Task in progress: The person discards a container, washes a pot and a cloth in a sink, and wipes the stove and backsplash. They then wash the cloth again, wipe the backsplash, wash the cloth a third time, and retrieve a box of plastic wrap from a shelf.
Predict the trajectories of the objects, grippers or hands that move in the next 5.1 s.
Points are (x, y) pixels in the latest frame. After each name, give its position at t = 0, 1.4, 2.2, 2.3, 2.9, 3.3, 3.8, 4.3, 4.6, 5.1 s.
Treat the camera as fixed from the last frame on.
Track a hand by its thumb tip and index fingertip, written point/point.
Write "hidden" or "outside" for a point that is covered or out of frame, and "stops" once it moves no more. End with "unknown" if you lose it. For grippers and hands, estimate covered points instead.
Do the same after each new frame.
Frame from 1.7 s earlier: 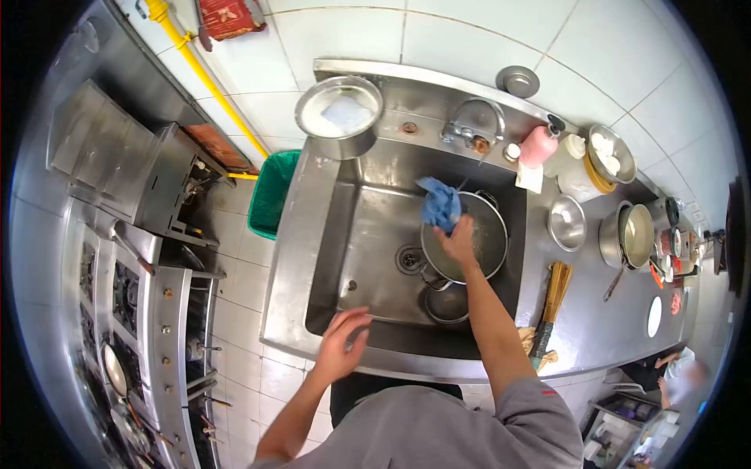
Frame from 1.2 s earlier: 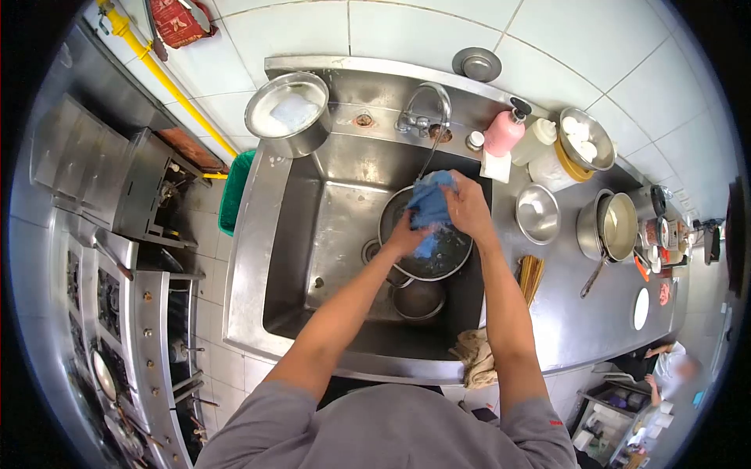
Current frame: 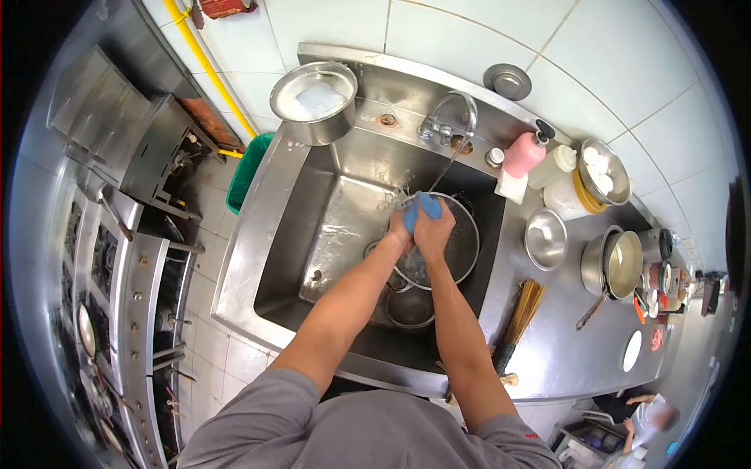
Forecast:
small blue cleaning cloth: (421, 210) (417, 227) (402, 231) (406, 237) (420, 232) hidden hidden hidden hidden (112, 237)
left hand: (416, 200)/(423, 202) (415, 231)/(409, 220) (399, 188)/(410, 160) (346, 217)/(359, 196) (253, 420)/(254, 420) (271, 442)/(272, 443) (268, 447)/(267, 443) (238, 427)/(239, 422) (207, 412)/(209, 408) (195, 389)/(199, 386)
right hand: (421, 200)/(424, 201) (405, 242)/(417, 220) (404, 256)/(418, 227) (411, 253)/(420, 244) (425, 217)/(422, 208) (263, 263)/(275, 247) (135, 334)/(139, 327) (124, 277)/(131, 274) (148, 232)/(156, 229) (104, 225)/(109, 224)

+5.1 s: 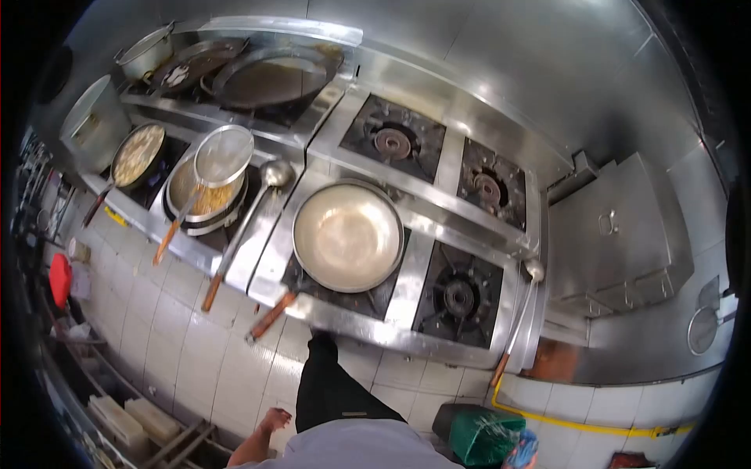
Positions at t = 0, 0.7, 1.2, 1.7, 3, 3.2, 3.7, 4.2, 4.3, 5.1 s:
small blue cleaning cloth: (523, 449) (523, 84) (462, 29) (426, 9) (576, 117) (572, 114) (482, 42) (525, 53) (553, 75) (564, 440)
left hand: (288, 415)/(292, 416) (263, 375)/(268, 376) (279, 386)/(288, 388) (289, 391)/(289, 391) (292, 359)/(292, 360) (295, 360)/(296, 361) (299, 374)/(301, 374) (291, 377)/(294, 377) (290, 379)/(293, 378) (414, 379)/(415, 368)
right hand: (539, 446)/(534, 434) (518, 75)/(519, 75) (456, 26)/(462, 17) (423, 13)/(427, 3) (572, 105)/(576, 107) (569, 111)/(576, 111) (475, 42)/(483, 37) (522, 57)/(529, 52) (548, 75)/(556, 72) (578, 440)/(574, 428)

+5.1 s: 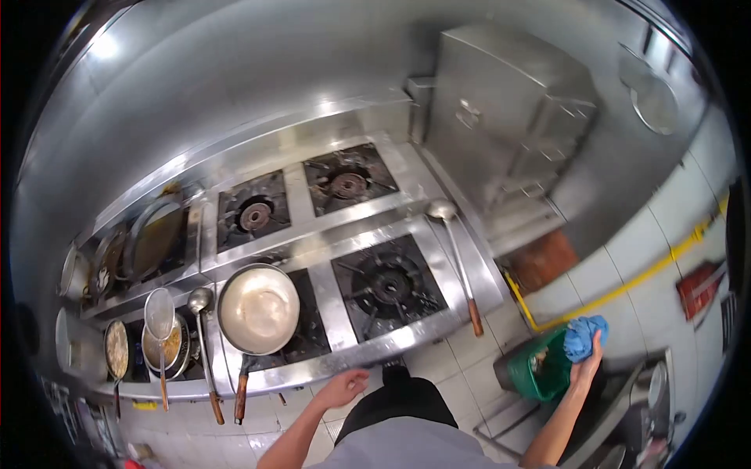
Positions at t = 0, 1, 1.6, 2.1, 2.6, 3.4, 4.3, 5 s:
small blue cleaning cloth: (583, 337) outside outside (612, 460) outside (401, 433) hidden hidden
left hand: (367, 383)/(367, 374) (614, 460)/(611, 464) outside outside outside outside outside unknown
right hand: (598, 327)/(587, 316) outside outside (619, 452)/(610, 456) (599, 468)/outside (398, 433)/(395, 418) (253, 461)/(252, 461) (210, 468)/(205, 462)

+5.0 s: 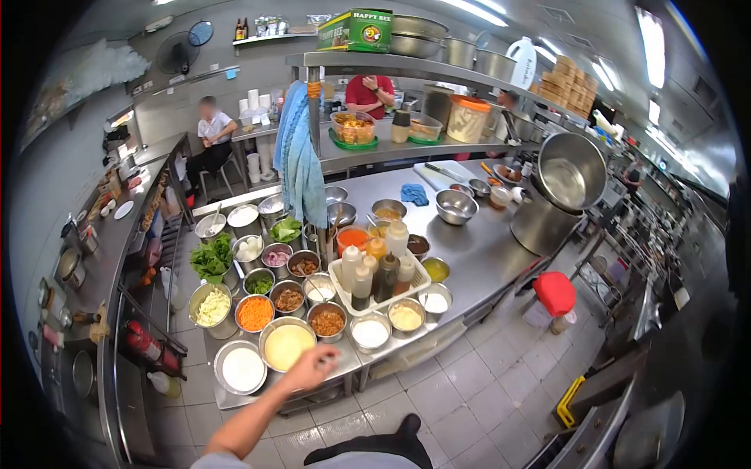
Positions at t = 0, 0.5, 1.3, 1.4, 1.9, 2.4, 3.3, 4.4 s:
long light blue towel: (299, 161) (296, 158) (287, 152) (287, 149) (299, 154) stops
green Happy Bee plastic wrap box: (356, 32) (356, 32) (356, 32) (356, 32) (354, 34) (540, 230) (484, 255) (481, 264)
left hand: (335, 361)/(338, 352) (297, 198)/(284, 190) (286, 173)/(278, 166) (282, 204)/(265, 184) (323, 299)/(320, 292) (471, 323)/(469, 322) (489, 293)/(483, 263) (457, 232)/(458, 225)
right hand: outside (478, 258)/(485, 246) (305, 130)/(327, 96) (338, 62)/(388, 38) (381, 28)/(423, 14) (582, 258)/(615, 236) (508, 331)/(515, 318) (518, 264)/(519, 249)

